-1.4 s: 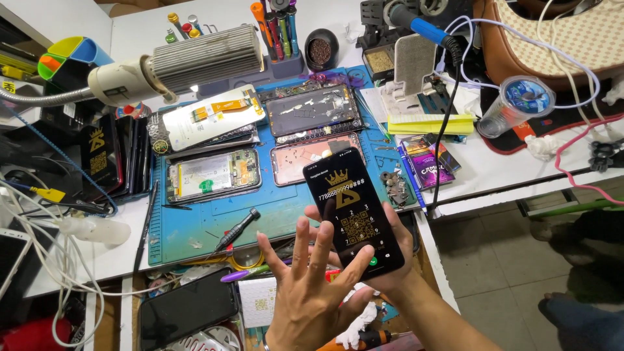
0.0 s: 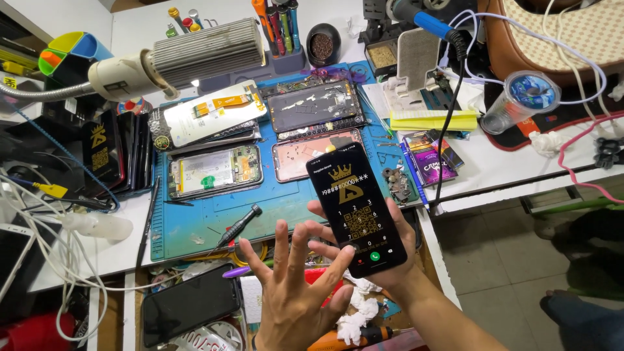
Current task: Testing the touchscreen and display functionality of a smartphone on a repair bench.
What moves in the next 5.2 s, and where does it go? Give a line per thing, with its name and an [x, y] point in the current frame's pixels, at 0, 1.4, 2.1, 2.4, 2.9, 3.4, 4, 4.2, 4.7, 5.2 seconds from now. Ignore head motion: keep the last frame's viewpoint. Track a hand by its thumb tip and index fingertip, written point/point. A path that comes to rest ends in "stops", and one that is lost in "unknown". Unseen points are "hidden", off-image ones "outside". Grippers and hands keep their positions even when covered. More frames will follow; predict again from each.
left hand: [352, 284]/[354, 251] [394, 288]/[397, 260] [368, 285]/[383, 255] [374, 281]/[387, 248] [380, 292]/[396, 260] [379, 287]/[393, 259] [357, 311]/[385, 263] [354, 310]/[384, 260] [360, 312]/[389, 259] [361, 311]/[389, 258]
right hand: [392, 200]/[325, 193] [390, 203]/[318, 206] [388, 203]/[323, 196] [389, 205]/[323, 199] [387, 204]/[317, 205] [388, 203]/[319, 203] [392, 205]/[326, 190] [393, 206]/[325, 194] stops

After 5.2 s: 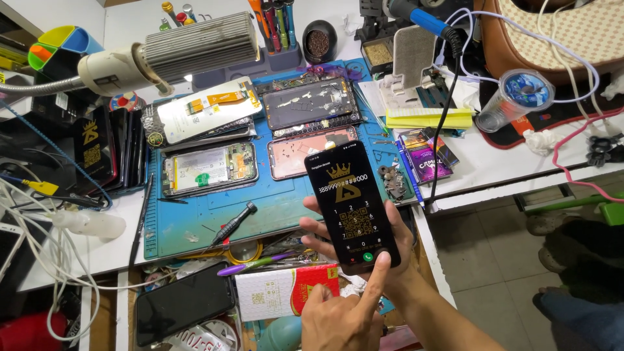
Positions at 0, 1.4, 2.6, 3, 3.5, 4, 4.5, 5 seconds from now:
black smartphone with back cover removed: [352, 208] [328, 221] [298, 193] [295, 199] stops
left hand: [356, 309]/[384, 256] [288, 239]/[310, 204] [268, 208]/[289, 181] [259, 216]/[284, 184] stops
right hand: [390, 204]/[320, 193] [355, 225]/[334, 190] [332, 224]/[307, 206] [322, 239]/[306, 214] [324, 238]/[306, 211] stops

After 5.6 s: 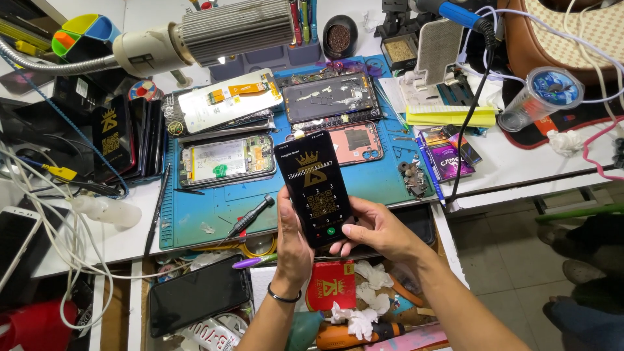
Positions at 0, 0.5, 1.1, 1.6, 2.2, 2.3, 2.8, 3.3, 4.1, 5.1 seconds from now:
left hand: [277, 206]/[305, 174] [277, 206]/[306, 176] [275, 206]/[305, 174] [277, 206]/[307, 175] [274, 205]/[305, 176] [273, 205]/[303, 174] [274, 204]/[291, 171] [279, 207]/[288, 179] [281, 204]/[304, 171] [279, 203]/[301, 170]
right hand: [342, 231]/[324, 201] [342, 230]/[323, 203] [346, 235]/[325, 202] [342, 232]/[323, 202] [341, 230]/[323, 204] [343, 229]/[323, 205] [332, 227]/[316, 194] [323, 227]/[308, 197] [332, 218]/[320, 188] [342, 212]/[330, 179]

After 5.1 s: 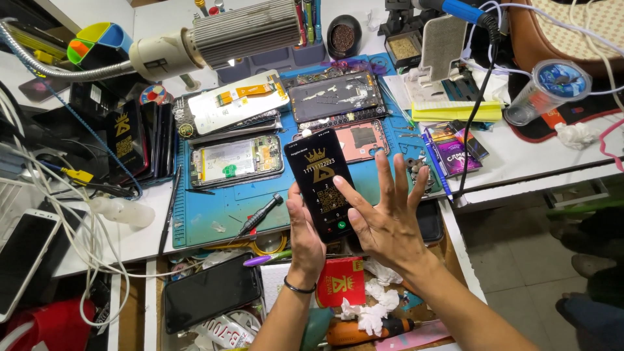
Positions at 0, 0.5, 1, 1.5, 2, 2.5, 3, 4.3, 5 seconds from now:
left hand: [287, 202]/[307, 170] [287, 202]/[301, 171] [285, 202]/[305, 170] [283, 202]/[295, 175] [284, 201]/[307, 169] [283, 200]/[306, 169] [279, 198]/[311, 169] [276, 201]/[306, 177] [278, 199]/[309, 172]
right hand: [349, 210]/[337, 178] [339, 226]/[325, 194] [334, 224]/[317, 199] [347, 219]/[329, 193] [358, 215]/[341, 188] [358, 214]/[342, 187] [366, 227]/[351, 210] [355, 225]/[331, 203] [366, 220]/[343, 200]

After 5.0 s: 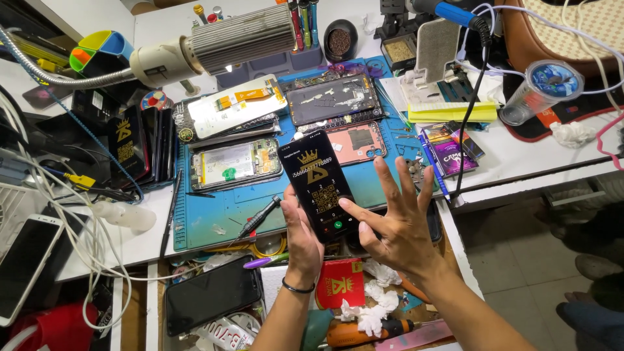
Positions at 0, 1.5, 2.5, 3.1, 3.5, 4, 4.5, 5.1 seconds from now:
left hand: [276, 201]/[307, 174] [271, 203]/[302, 178] [271, 202]/[305, 175] [276, 205]/[288, 177] stops
right hand: [364, 221]/[340, 201] [359, 235]/[331, 218] [347, 239]/[320, 222] [377, 253]/[358, 227] [372, 247]/[353, 223] stops

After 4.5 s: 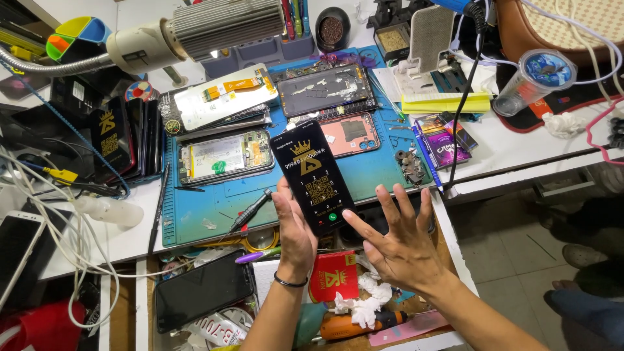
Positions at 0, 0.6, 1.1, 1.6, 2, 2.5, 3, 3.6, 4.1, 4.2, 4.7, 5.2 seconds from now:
black smartphone with back cover removed: [314, 177] [313, 178] [313, 178] [313, 178] [314, 178] [321, 182] [336, 179] [353, 204] [357, 201] [361, 197] [346, 199] [334, 201]
left hand: [271, 199]/[280, 175] [271, 198]/[280, 172] [271, 198]/[281, 173] [271, 198]/[284, 168] [271, 199]/[280, 175] [280, 200]/[313, 164] [309, 211]/[321, 167] [365, 249]/[352, 215] [364, 252]/[348, 208] [354, 249]/[333, 208] [324, 229]/[315, 208] [329, 237]/[312, 205]
right hand: [366, 240]/[347, 213] [366, 239]/[347, 213] [366, 240]/[347, 213] [366, 240]/[347, 214] [405, 254]/[409, 249] [317, 211]/[349, 154] [334, 196]/[334, 160] [380, 205]/[314, 194] [386, 204]/[320, 189] [390, 199]/[321, 185] [356, 215]/[325, 193] [327, 227]/[347, 193]

